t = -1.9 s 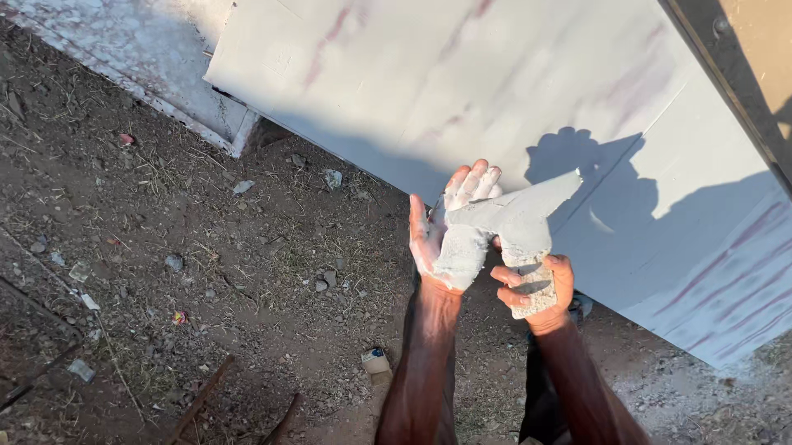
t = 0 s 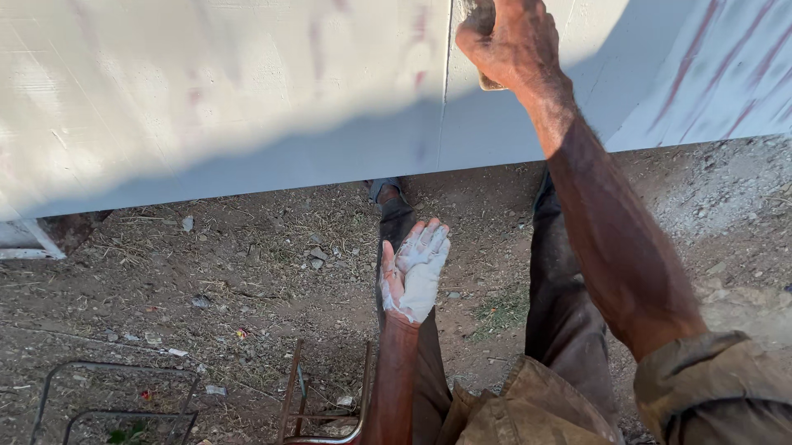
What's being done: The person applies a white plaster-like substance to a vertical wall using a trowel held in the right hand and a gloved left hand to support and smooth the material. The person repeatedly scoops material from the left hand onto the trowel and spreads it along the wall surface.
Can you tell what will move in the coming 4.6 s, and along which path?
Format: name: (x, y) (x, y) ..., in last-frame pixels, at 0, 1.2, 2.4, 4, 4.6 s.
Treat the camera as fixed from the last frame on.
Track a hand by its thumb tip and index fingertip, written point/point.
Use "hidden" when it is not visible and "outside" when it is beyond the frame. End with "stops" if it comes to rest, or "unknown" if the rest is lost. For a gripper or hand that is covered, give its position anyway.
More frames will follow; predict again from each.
plaster-covered trowel: (480, 22) (594, 227) (709, 278) (694, 17) (590, 162)
left hand: (383, 243)/(422, 224) (525, 165)/(577, 116) (683, 118)/(778, 150) (541, 191)/(546, 184) (488, 209)/(486, 203)
right hand: (466, 51)/outside (605, 284)/(614, 226) (757, 272)/(701, 294) (673, 24)/outside (557, 184)/(601, 152)

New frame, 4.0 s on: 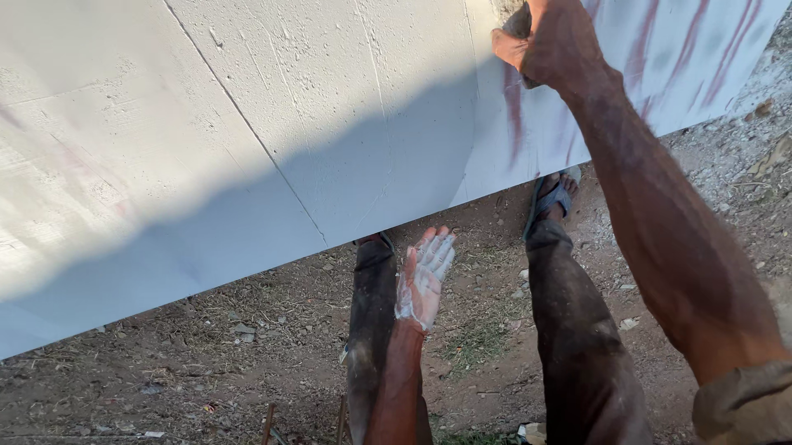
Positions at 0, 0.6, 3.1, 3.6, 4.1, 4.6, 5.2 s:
plaster-covered trowel: (516, 25) (473, 201) (301, 99) (394, 259) (516, 287) (463, 270) (392, 249)
left hand: (411, 251)/(434, 231) (370, 273)/(385, 257) (410, 264)/(451, 251) (331, 295)/(344, 266) (409, 224)/(467, 182) (312, 255)/(382, 190) (313, 316)/(348, 287)
right hand: (495, 38)/outside (448, 229)/(476, 191) (289, 109)/(277, 48) (406, 303)/(405, 254) (558, 359)/(528, 302) (481, 335)/(455, 259) unknown

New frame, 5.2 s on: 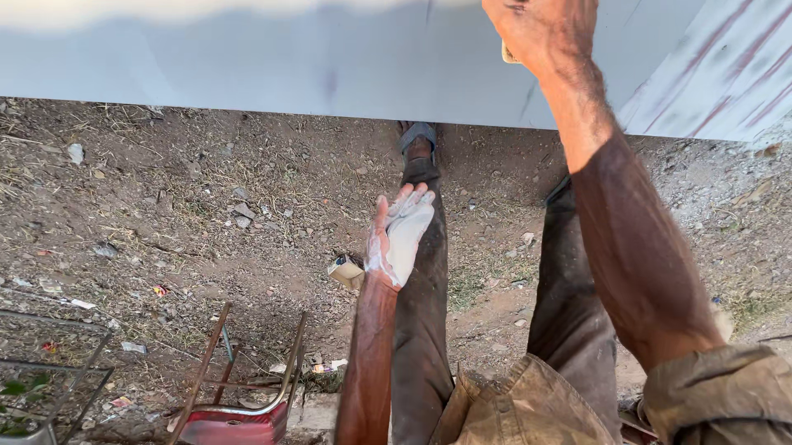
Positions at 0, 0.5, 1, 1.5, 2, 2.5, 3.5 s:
plaster-covered trowel: (504, 147) (453, 128) (491, 192) outside outside outside (601, 216)
left hand: (378, 200)/(411, 186) (354, 233)/(386, 215) (433, 130)/(470, 108) (384, 154)/(428, 130) (376, 214)/(407, 197) (379, 227)/(409, 209) (509, 150)/(559, 104)

